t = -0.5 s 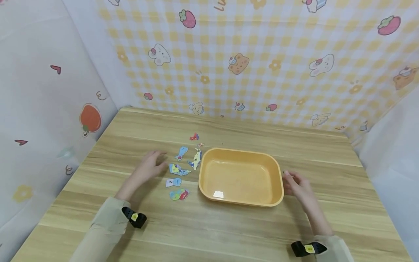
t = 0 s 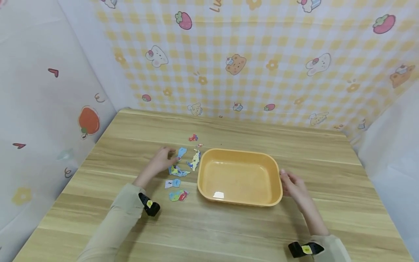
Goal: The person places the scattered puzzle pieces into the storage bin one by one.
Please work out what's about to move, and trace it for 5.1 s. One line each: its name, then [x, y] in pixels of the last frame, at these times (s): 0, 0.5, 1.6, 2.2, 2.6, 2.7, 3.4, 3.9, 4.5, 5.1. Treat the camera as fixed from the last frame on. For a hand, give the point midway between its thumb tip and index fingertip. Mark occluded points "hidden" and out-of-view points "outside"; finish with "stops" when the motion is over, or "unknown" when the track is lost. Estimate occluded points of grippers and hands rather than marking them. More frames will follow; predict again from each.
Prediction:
light blue puzzle piece: [181, 153] [181, 152] [188, 145] [222, 144] [241, 152] [245, 155] [256, 169] stops
left hand: [173, 155] [175, 158] [179, 149] [214, 146] [234, 151] [238, 154] [250, 164] [251, 166] [222, 161] [138, 187]
right hand: [279, 173] [276, 176] [275, 175] stops

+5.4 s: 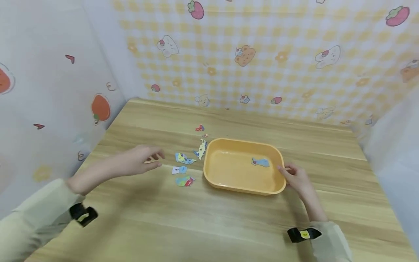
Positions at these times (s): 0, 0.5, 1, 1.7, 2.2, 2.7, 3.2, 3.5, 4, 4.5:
small red puzzle piece: [200, 128] [200, 128] [200, 128] [201, 128] [200, 128] [201, 127] [202, 126] [204, 125] [214, 124] [228, 131]
left hand: [160, 163] [191, 138] [194, 132] [197, 132] [197, 132] [196, 129] [197, 128] [199, 126] [209, 125] [223, 132]

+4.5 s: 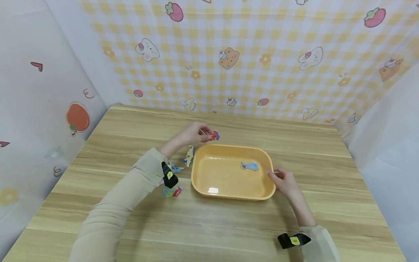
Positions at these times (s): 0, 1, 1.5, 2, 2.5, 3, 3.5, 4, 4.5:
small red puzzle piece: [215, 136] [234, 162] [235, 166] stops
left hand: [209, 137] [229, 162] [229, 166] [229, 165] [217, 142] [190, 138] [190, 143] stops

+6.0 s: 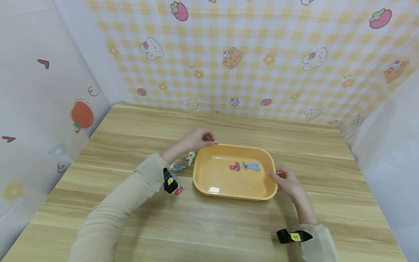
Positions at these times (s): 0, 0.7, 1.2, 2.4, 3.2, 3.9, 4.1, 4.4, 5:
tiny pink and cream puzzle piece: [216, 142] [225, 157] [225, 160] [224, 154] stops
pale yellow puzzle piece with blue edges: [191, 157] [191, 157] [191, 157] [191, 157] [188, 155] [186, 143] [187, 137] [193, 135] [198, 134]
left hand: [212, 144] [223, 160] [222, 162] [189, 151] [186, 151] [183, 134] [185, 127] [191, 124] [196, 123]

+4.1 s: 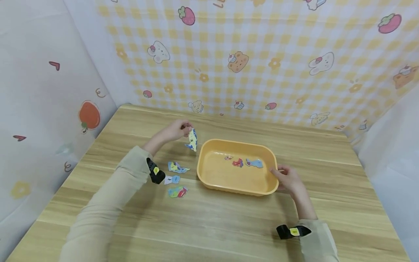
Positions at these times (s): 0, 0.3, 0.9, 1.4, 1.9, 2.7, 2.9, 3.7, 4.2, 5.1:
pale yellow puzzle piece with blue edges: [192, 140] [199, 137] [203, 137] [208, 141] [214, 150] [214, 161] [213, 162] stops
left hand: [190, 129] [196, 126] [201, 125] [206, 129] [214, 138] [219, 152] [218, 154] [220, 155] [221, 151] [176, 157]

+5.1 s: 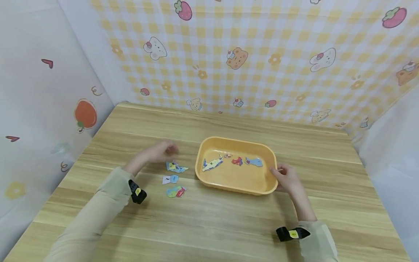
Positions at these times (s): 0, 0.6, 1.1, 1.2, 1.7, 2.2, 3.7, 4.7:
blue puzzle piece with yellow patches: [175, 168] [175, 167] [174, 165] [174, 165] [174, 163] [181, 151] [218, 135] [233, 135]
left hand: [174, 156] [166, 167] [166, 165] [165, 164] [164, 160] [171, 148] [205, 132] [220, 131]

